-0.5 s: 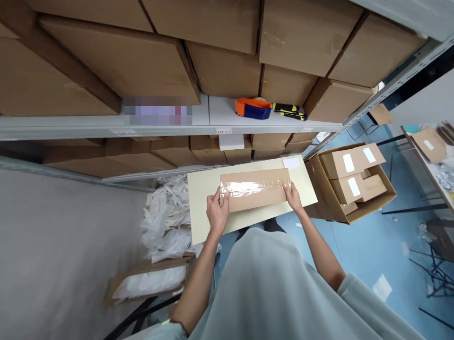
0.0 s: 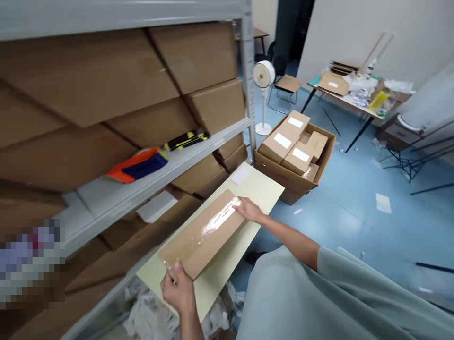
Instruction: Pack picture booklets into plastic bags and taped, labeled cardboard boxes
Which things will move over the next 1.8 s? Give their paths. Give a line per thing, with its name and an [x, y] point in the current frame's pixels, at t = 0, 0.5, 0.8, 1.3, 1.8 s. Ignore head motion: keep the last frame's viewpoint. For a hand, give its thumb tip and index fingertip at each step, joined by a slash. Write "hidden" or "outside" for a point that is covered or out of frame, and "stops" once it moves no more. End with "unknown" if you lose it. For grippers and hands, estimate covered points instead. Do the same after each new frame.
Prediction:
taped cardboard box with white label: [204, 234] [297, 191] [349, 160] [336, 127] [318, 126]
left hand: [179, 265]/[181, 267] [289, 195]/[276, 191] [331, 168]/[318, 164] [325, 144]/[320, 146] [319, 147]/[317, 149]
right hand: [232, 207]/[235, 199] [327, 187]/[323, 183] [379, 174]/[374, 169] [359, 132]/[357, 132] [337, 123]/[333, 124]

